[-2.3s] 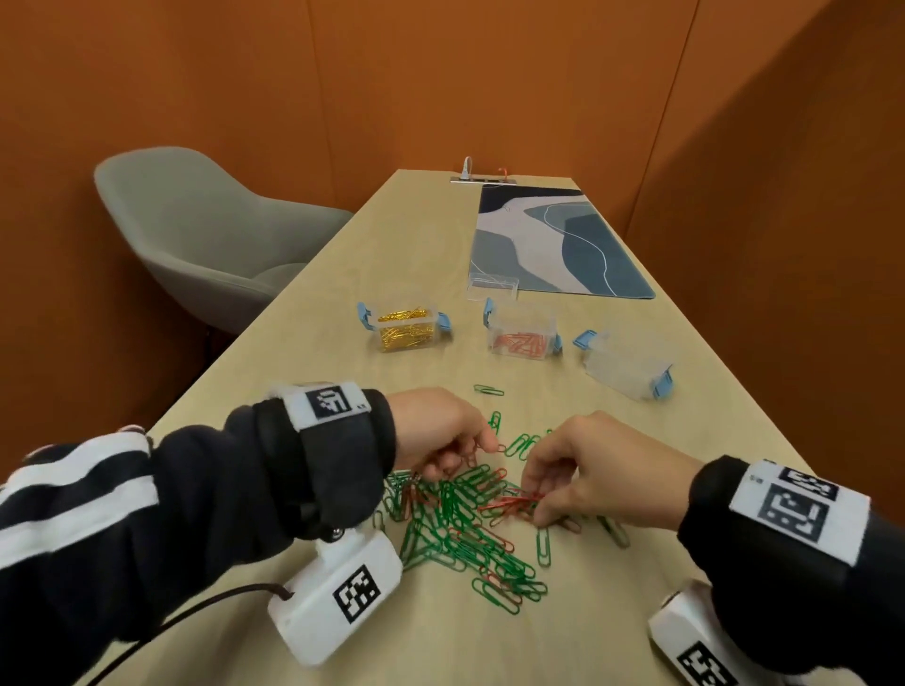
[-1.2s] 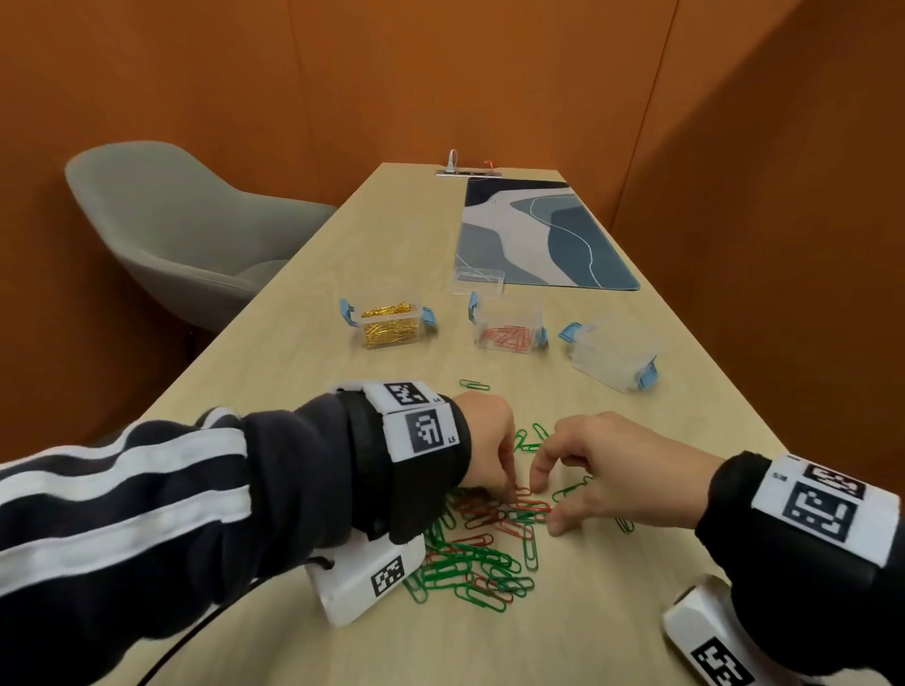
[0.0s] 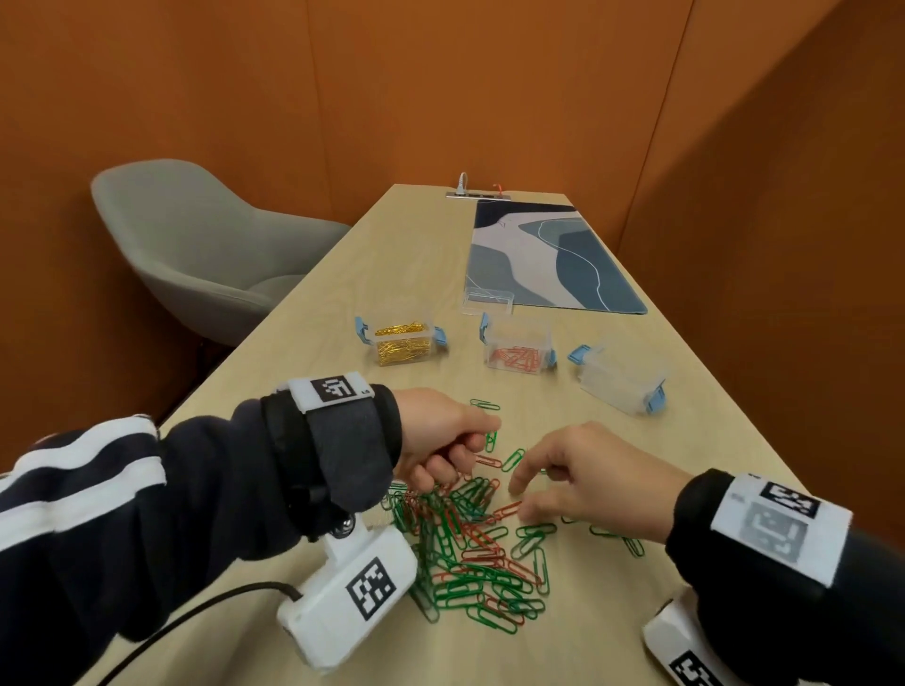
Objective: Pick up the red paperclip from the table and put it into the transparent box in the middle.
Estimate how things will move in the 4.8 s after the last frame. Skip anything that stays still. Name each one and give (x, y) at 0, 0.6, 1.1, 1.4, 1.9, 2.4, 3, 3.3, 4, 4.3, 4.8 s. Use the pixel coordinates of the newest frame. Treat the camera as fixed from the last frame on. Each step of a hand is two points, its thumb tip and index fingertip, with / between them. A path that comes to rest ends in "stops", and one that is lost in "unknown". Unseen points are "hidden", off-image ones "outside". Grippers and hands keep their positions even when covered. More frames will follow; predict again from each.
bunch of red paperclips: hidden hidden (456, 479) (483, 484) hidden hidden hidden hidden hidden hidden hidden
left hand: (501, 421)/(473, 440) (460, 525)/(463, 507) (477, 458)/(483, 477) (503, 448)/(531, 498) (508, 320)/(504, 327) (510, 322)/(511, 330) (416, 475)/(426, 461) (366, 418)/(381, 422) (384, 445)/(377, 441) (380, 450)/(378, 445) (373, 439)/(386, 432)
right hand: (505, 502)/(503, 488) (514, 479)/(533, 490) (506, 427)/(503, 447) (493, 422)/(463, 441) (649, 590)/(625, 516) (572, 539)/(551, 507) (483, 460)/(467, 458) (459, 452)/(477, 455) (459, 465)/(459, 453) (458, 461)/(465, 474) (459, 462)/(459, 472)

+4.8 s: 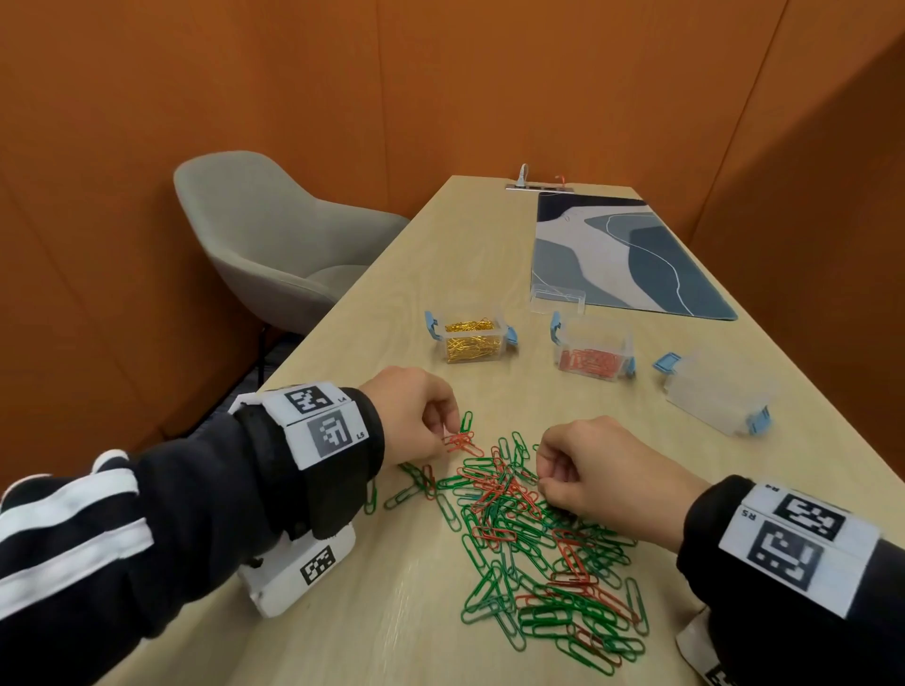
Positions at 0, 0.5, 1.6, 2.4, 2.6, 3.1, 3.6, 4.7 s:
bunch of red paperclips: (458, 443) (487, 452) (563, 467) hidden hidden hidden hidden hidden
left hand: (447, 441)/(460, 434) (480, 451)/(478, 447) (567, 422)/(595, 482) (595, 320)/(592, 329) (485, 477)/(498, 462) (491, 482)/(496, 475) (496, 461)/(496, 455) (488, 471)/(498, 458)
right hand: (539, 473)/(540, 485) (556, 444)/(554, 455) (563, 436)/(570, 437) (579, 553)/(538, 507) (573, 522)/(558, 512) (533, 482)/(519, 481) (544, 481)/(540, 475) (527, 477)/(511, 472)

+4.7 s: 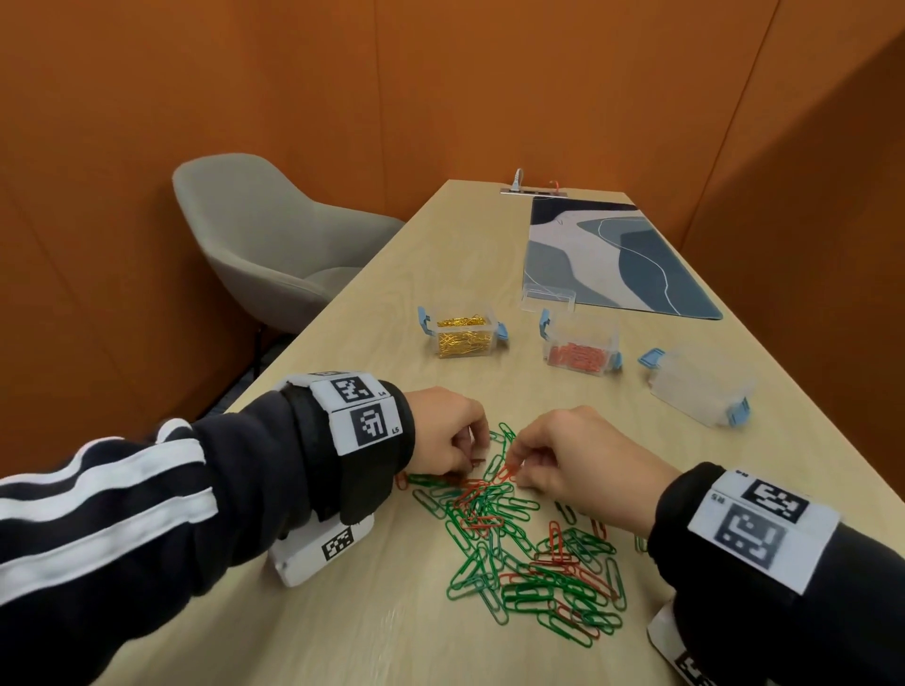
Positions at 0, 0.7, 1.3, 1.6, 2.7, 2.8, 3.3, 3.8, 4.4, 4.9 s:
left hand: (476, 458)/(487, 447) (408, 434)/(419, 448) (405, 483)/(408, 463) (405, 489)/(405, 474) (528, 462)/(544, 503) (553, 468)/(541, 504) (555, 540)/(543, 523) (551, 467)/(528, 474) (559, 540)/(540, 526) (551, 522)/(535, 544)
right hand: (513, 464)/(498, 460) (518, 450)/(507, 452) (503, 466)/(486, 461) (509, 473)/(519, 489) (509, 483)/(501, 467) (574, 489)/(552, 495) (598, 525)/(594, 524) (589, 570)/(574, 568) (583, 553)/(579, 560) (597, 541)/(621, 561)

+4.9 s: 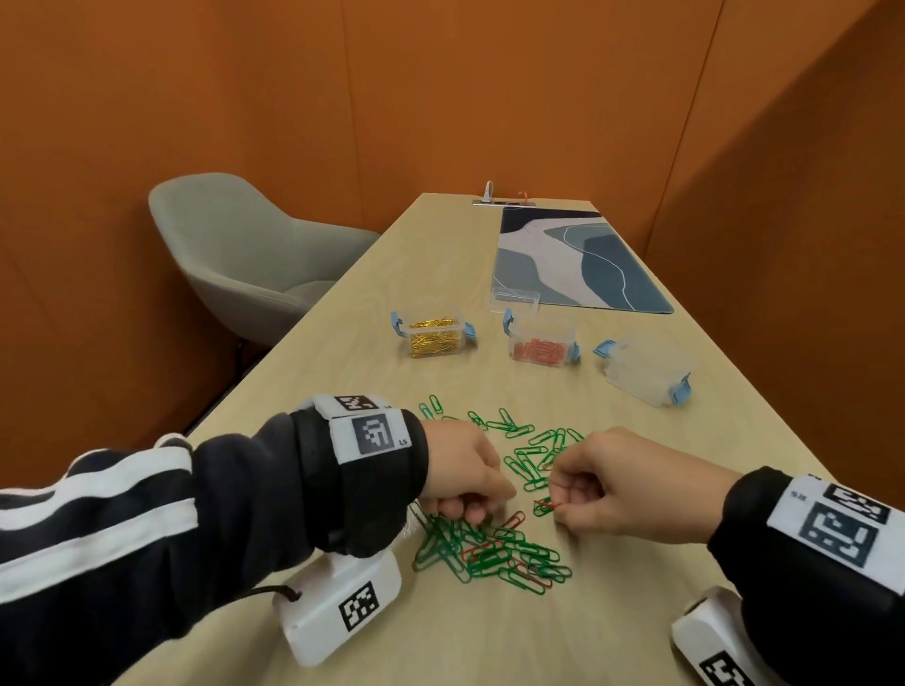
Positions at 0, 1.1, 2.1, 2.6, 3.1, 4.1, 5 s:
bunch of red paperclips: hidden hidden hidden hidden hidden (414, 519) (430, 507)
left hand: (511, 492)/(495, 509) (528, 506)/(510, 500) (540, 442)/(517, 462) (489, 537)/(484, 521) (484, 526)/(482, 508) (453, 514)/(457, 527) (495, 536)/(481, 531)
right hand: (550, 504)/(568, 516) (578, 476)/(585, 485) (569, 448)/(558, 446) (565, 472)/(573, 481) (561, 517)/(543, 528) (529, 555)/(531, 569) (538, 528)/(550, 546)

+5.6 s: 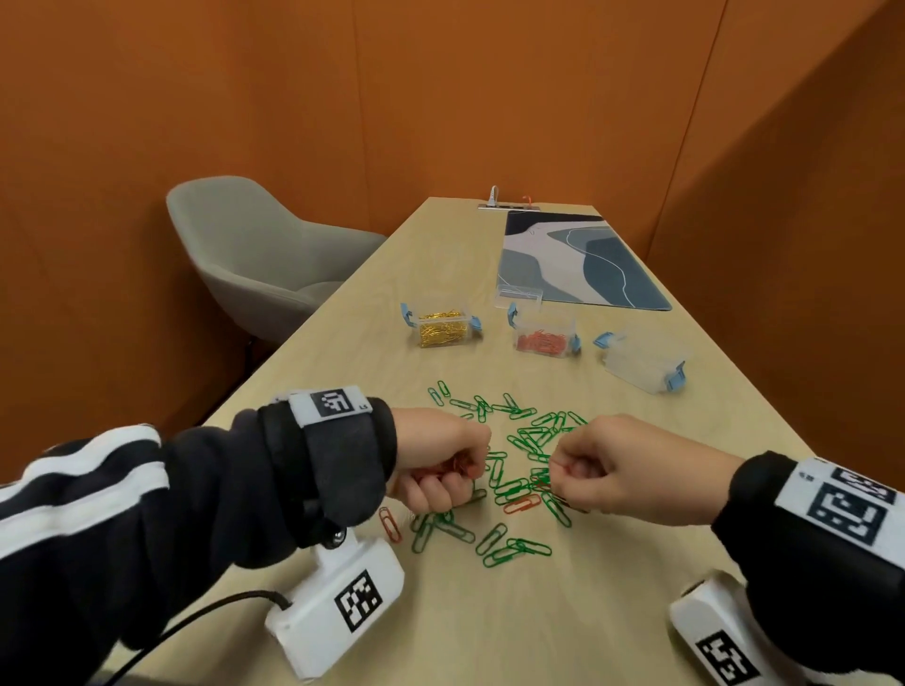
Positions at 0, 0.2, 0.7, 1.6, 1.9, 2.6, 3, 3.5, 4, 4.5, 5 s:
bunch of red paperclips: (450, 465) (465, 476) (450, 469) hidden hidden hidden (536, 443) hidden hidden hidden hidden
pile of green paperclips: (509, 481) (509, 481) (509, 481) (509, 481) (509, 481) (509, 481) (509, 481) (509, 481) (483, 483) (468, 496) (470, 501)
left hand: (473, 466)/(462, 464) (487, 457)/(492, 463) (510, 452)/(499, 476) (527, 452)/(519, 451) (518, 427)/(527, 438) (537, 444)/(504, 443) (565, 418)/(574, 449) (573, 270)/(577, 285) (471, 457)/(483, 438) (417, 415)/(421, 410) (421, 410)/(428, 410)
right hand: (550, 479)/(566, 493) (524, 459)/(531, 474) (581, 518)/(587, 491) (569, 460)/(574, 453) (551, 457)/(537, 445) (573, 486)/(591, 489) (551, 426)/(562, 426) (631, 510)/(613, 448) (518, 494)/(481, 460) (454, 450)/(425, 440) (436, 447)/(442, 443)

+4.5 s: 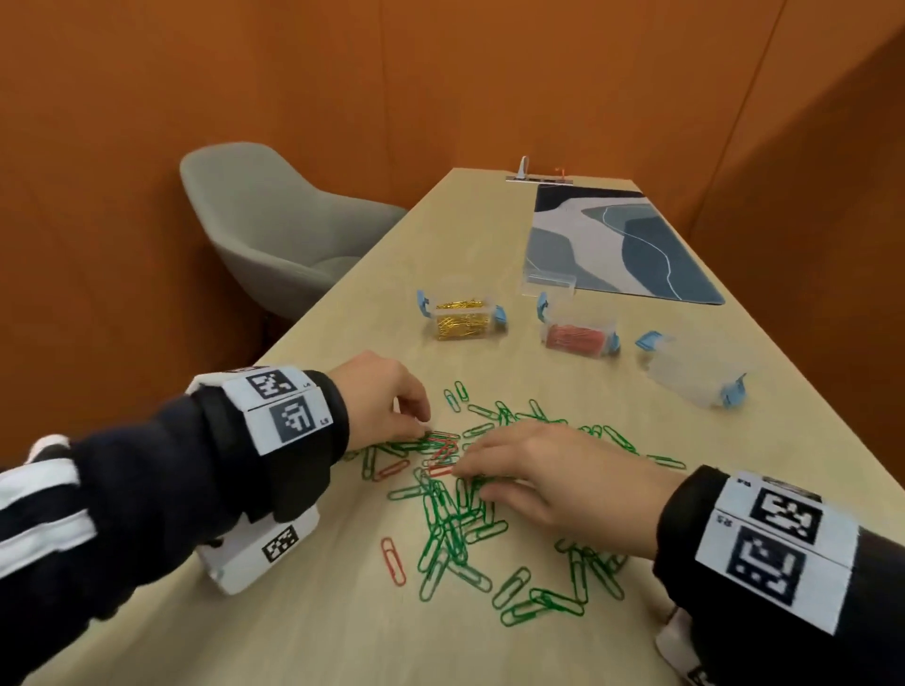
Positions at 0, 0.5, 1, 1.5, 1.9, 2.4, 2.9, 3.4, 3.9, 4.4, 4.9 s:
bunch of red paperclips: (436, 461) (436, 461) (436, 461) (406, 445) (401, 465) (414, 470) (411, 466) (478, 435) hidden hidden hidden
pile of green paperclips: (484, 516) (485, 514) (485, 514) (485, 514) (485, 514) (485, 514) (485, 514) (485, 514) (485, 514) (488, 500) (504, 500)
left hand: (429, 423)/(434, 416) (433, 419)/(442, 417) (407, 402)/(422, 399) (408, 422)/(396, 431) (398, 461)/(391, 454) (405, 472)/(405, 461) (402, 478)/(396, 474) (476, 435)/(499, 452) (589, 293)/(595, 300) (361, 437)/(387, 393) (421, 464)/(437, 431)
right hand: (470, 476)/(436, 459) (449, 465)/(456, 459) (447, 449)/(442, 442) (453, 451)/(454, 453) (446, 441)/(446, 453) (445, 464)/(443, 471) (467, 479)/(472, 483) (481, 439)/(488, 438) (678, 532)/(658, 446) (695, 573)/(666, 463) (610, 592)/(577, 458)

